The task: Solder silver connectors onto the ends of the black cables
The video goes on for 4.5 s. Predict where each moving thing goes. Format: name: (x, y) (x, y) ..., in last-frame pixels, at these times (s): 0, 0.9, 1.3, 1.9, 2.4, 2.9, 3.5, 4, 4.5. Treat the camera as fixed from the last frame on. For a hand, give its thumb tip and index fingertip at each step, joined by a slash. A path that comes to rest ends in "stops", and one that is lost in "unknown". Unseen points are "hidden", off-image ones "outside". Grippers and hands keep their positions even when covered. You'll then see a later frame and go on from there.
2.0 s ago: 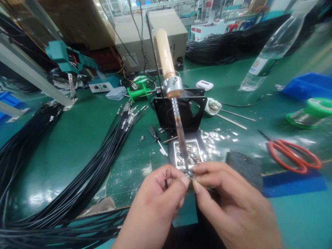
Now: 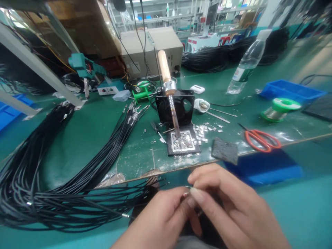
black cables with silver connectors: (188, 192) (194, 196) (190, 178) (183, 156) (182, 152) stops
left hand: (204, 199)/(200, 230) (194, 198)/(198, 210) (191, 180)/(189, 190) (186, 157)/(183, 166) (183, 152)/(182, 162) (183, 150)/(181, 161) (182, 150)/(182, 160) (182, 150)/(181, 160) (182, 153)/(181, 163)
right hand: (198, 190)/(200, 199) (206, 192)/(205, 198) (200, 178)/(199, 181) (192, 161)/(190, 163) (190, 157)/(189, 158) (189, 154)/(187, 156) (189, 153)/(187, 154) (189, 153)/(187, 155) (190, 156)/(187, 157)

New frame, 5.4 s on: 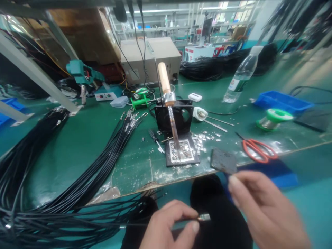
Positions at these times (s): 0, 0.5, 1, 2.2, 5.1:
black cables with silver connectors: (196, 219) hidden hidden hidden (202, 222)
dark gray sponge pad: (224, 161) (223, 160) (188, 203) (183, 175) (218, 155)
right hand: (230, 179)/(230, 181) (229, 166)/(229, 174) (197, 205)/(201, 213) (191, 169)/(191, 175) unknown

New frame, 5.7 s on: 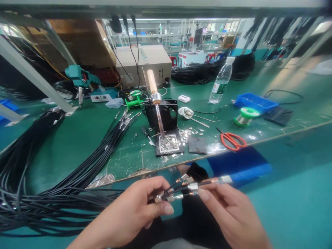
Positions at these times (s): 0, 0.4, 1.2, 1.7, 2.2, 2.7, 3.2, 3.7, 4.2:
black cables with silver connectors: (177, 191) (173, 188) (172, 190) (172, 194) (172, 193) (171, 197) (170, 197) (170, 199) (172, 200)
left hand: (174, 207)/(170, 204) (175, 203)/(164, 210) (178, 204)/(166, 215) (177, 206)/(164, 222) (176, 202)/(172, 215) (176, 207)/(163, 218) (170, 208)/(168, 214) (169, 205)/(169, 212) (170, 212)/(170, 221)
right hand: (201, 188)/(196, 194) (196, 186)/(208, 207) (198, 187)/(199, 195) (195, 181)/(191, 184) (198, 181)/(197, 190) (178, 196)/(172, 200) (176, 201)/(175, 209) (177, 202)/(179, 209) (192, 187)/(186, 179)

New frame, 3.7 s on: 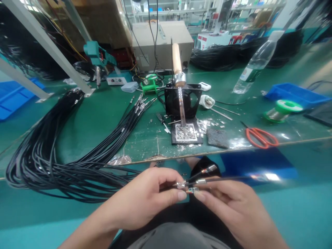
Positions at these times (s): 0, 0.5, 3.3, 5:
black cables with silver connectors: (188, 187) (191, 188) (204, 189) (187, 155)
left hand: (187, 193)/(186, 199) (188, 199)/(186, 207) (199, 192)/(203, 198) (191, 156)/(190, 166)
right hand: (196, 190)/(195, 197) (216, 179)/(212, 170) (217, 183)/(210, 195) unknown

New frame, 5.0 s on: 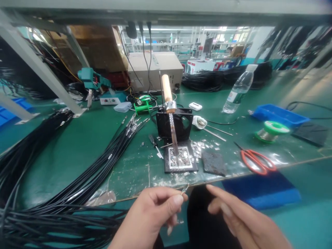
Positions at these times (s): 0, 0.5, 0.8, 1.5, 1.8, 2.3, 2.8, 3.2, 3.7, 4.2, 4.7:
black cables with silver connectors: (183, 192) (183, 181) (183, 176) (181, 173) (180, 170) (180, 170) (180, 169) (180, 169) (180, 169) (180, 169) (180, 172)
left hand: (187, 195)/(187, 206) (184, 182)/(183, 189) (183, 176)/(184, 184) (183, 171)/(183, 184) (180, 170)/(180, 182) stops

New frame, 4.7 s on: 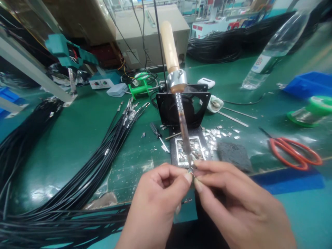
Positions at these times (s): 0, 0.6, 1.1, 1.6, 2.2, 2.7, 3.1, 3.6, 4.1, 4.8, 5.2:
left hand: (193, 171)/(192, 185) (194, 171)/(191, 186) (192, 168)/(187, 184) (192, 167)/(186, 183) (191, 166)/(185, 183) (191, 166)/(184, 185) (193, 164)/(183, 184) (193, 164)/(184, 183) (191, 165)/(182, 186) (191, 167)/(185, 181) (195, 171)/(186, 185)
right hand: (202, 183)/(198, 187) (195, 161)/(194, 176) (195, 162)/(195, 177) (194, 161)/(193, 176) (194, 161)/(193, 175) (194, 160)/(194, 177) (197, 161)/(196, 178) (195, 160)/(194, 178) (194, 161)/(193, 178) (207, 173)/(202, 173) (204, 175)/(198, 172)

